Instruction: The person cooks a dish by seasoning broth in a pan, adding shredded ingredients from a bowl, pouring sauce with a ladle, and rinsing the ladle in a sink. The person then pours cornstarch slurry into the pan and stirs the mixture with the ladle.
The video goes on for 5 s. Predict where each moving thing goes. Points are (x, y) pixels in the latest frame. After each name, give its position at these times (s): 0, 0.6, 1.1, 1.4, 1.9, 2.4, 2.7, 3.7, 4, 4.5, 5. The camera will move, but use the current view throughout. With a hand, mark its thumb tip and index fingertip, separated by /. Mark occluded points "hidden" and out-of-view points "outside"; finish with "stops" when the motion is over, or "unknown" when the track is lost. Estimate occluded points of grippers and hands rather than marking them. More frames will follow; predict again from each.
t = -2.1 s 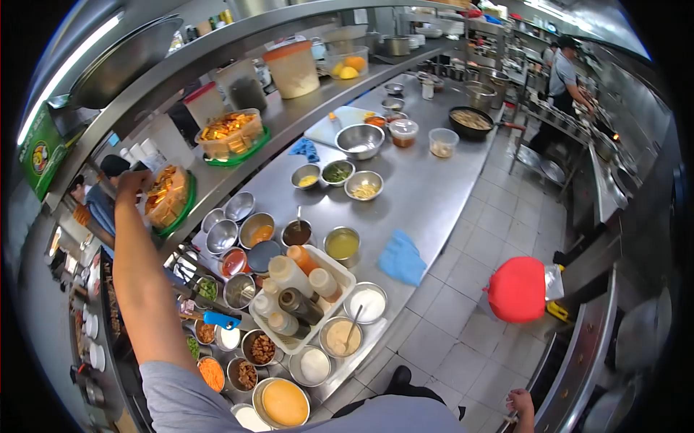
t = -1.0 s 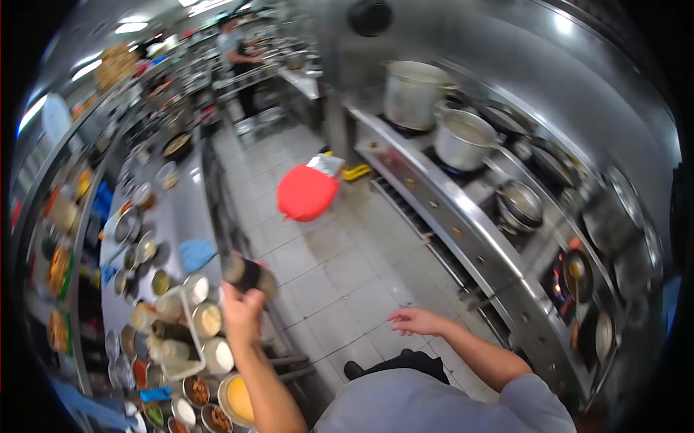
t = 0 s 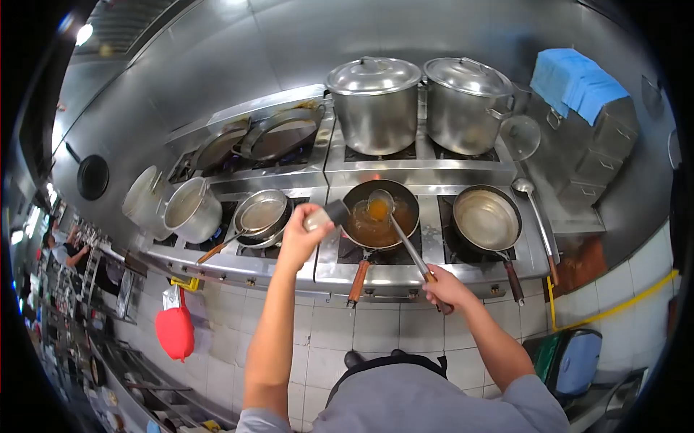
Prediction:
seasoning shaker with black cap: (326, 216) (367, 195) (365, 191) (348, 202) (282, 315) (207, 429) hidden hidden hidden hidden hidden
steel ladle with wooden handle: (409, 247) (435, 240) (435, 240) (432, 241) (395, 255) hidden hidden hidden hidden hidden hidden
left hand: (331, 224)/(319, 210) (370, 205)/(366, 187) (367, 197)/(357, 184) (350, 204)/(343, 194) (291, 324)/(277, 309) outside/(196, 431) unknown
right hand: (425, 283)/(420, 269) (455, 295)/(460, 270) (456, 292)/(460, 271) (453, 288)/(457, 265) (423, 287)/(417, 280) (317, 285)/(311, 264) (219, 386)/(212, 379) unknown

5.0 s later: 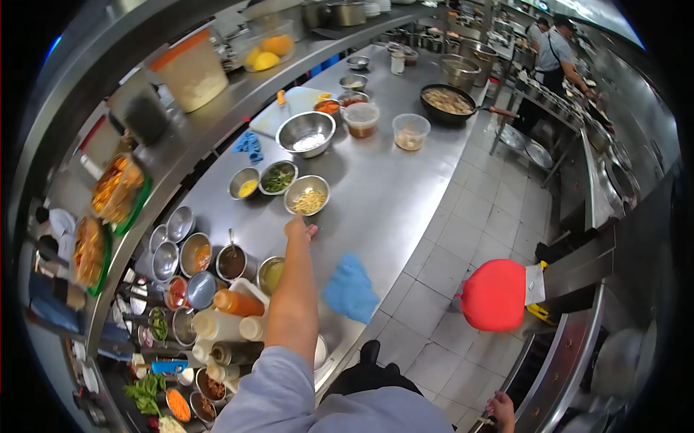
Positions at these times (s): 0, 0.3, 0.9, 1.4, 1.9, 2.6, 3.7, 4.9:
small steel bowl for shredded ingredients: (307, 196) (310, 199) (484, 331) outside outside hidden hidden hidden
left hand: (301, 207)/(302, 212) (307, 211)/(304, 215) (463, 346)/(456, 346) outside outside unknown
right hand: (491, 399)/(495, 391) outside outside outside unknown

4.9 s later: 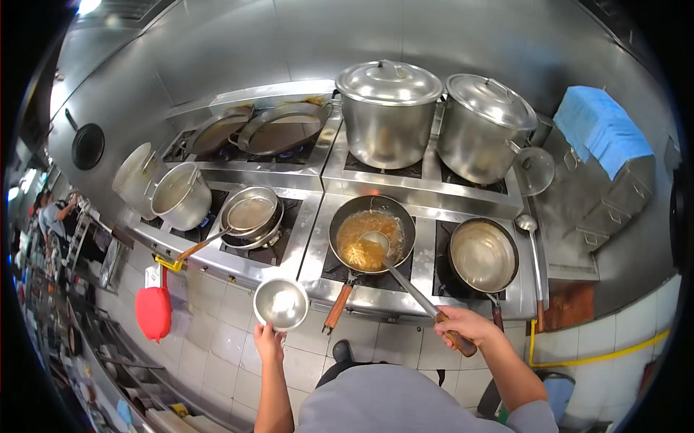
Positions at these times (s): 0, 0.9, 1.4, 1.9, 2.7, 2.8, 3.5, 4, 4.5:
steel ladle with wooden handle: (412, 290) (405, 278) (397, 270) (396, 293) (412, 261) (410, 266) (413, 292) (400, 266) (393, 300)
small steel bowl for shredded ingredients: (281, 304) (277, 389) (272, 385) (271, 389) (274, 387) (273, 387) (275, 386) (280, 390) (282, 394)
left hand: (271, 320)/(269, 323) (268, 397)/(265, 399) (260, 391)/(257, 392) (260, 394)/(258, 396) (261, 393)/(259, 394) (261, 393)/(258, 395) (263, 391)/(261, 393) (267, 395)/(264, 397) (270, 398)/(267, 399)
right hand: (438, 326)/(432, 318) (428, 336)/(428, 305) (409, 322)/(413, 292) (406, 332)/(404, 327) (419, 314)/(424, 287) (415, 317)/(419, 293) (416, 345)/(415, 321) (402, 315)/(405, 291) (406, 336)/(401, 329)

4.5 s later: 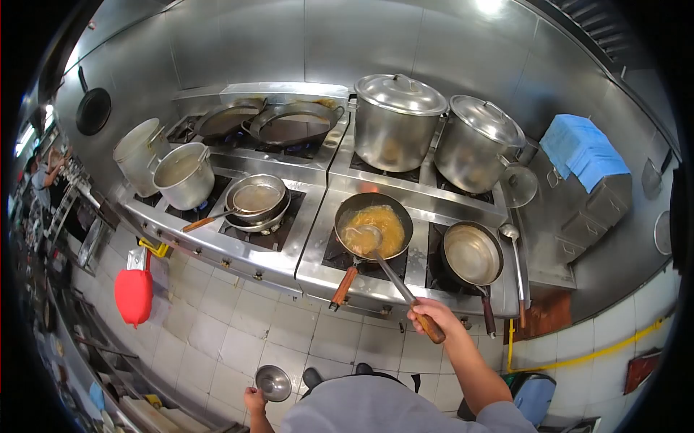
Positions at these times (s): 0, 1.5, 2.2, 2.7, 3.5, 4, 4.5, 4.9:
steel ladle with wooden handle: (397, 281) (400, 275) (397, 255) (409, 283) (419, 267) (410, 276) (406, 256) (403, 276)
right hand: (416, 307)/(409, 303) (421, 304)/(417, 300) (406, 296)/(406, 277) (428, 307)/(423, 306) (428, 307)/(431, 285) (433, 291)/(428, 292) (418, 297)/(418, 276) (421, 307)/(418, 302)

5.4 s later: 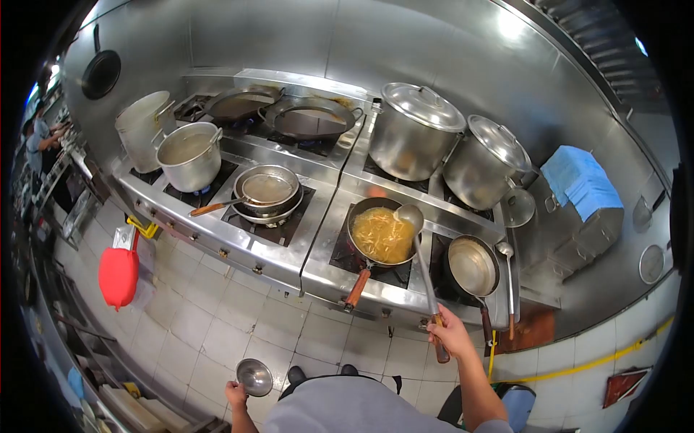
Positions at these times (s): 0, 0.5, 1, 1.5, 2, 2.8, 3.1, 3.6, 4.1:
steel ladle with wooden handle: (425, 276) (422, 278) (349, 260) (164, 306) (125, 276) (77, 278) (71, 271) (81, 279) (113, 255)
small steel bowl for shredded ingredients: (254, 377) (233, 371) (221, 389) (206, 412) (161, 390) hidden hidden hidden hidden
left hand: (241, 381)/(238, 383) (222, 375)/(218, 376) (210, 393)/(208, 396) (203, 418)/(204, 423) (165, 404)/(167, 408) (61, 370)/(63, 371) unknown
right hand: (428, 327)/(428, 307) (416, 334)/(426, 318) (343, 322)/(350, 320) (186, 328)/(196, 330) (134, 287)/(139, 287) (85, 282)/(88, 281) (77, 278)/(79, 277) (93, 285)/(95, 280) (110, 292)/(116, 298)

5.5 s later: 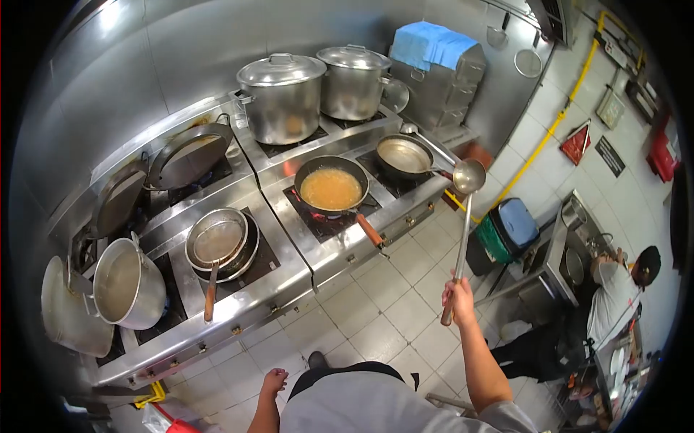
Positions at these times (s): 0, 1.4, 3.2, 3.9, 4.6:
steel ladle with wooden handle: (463, 244) (429, 168) (49, 346) (42, 302) (196, 222)
left hand: (286, 371)/(284, 371) (328, 396)/(324, 397) outside outside outside
right hand: (451, 281)/(450, 280) (432, 192)/(433, 183) unknown

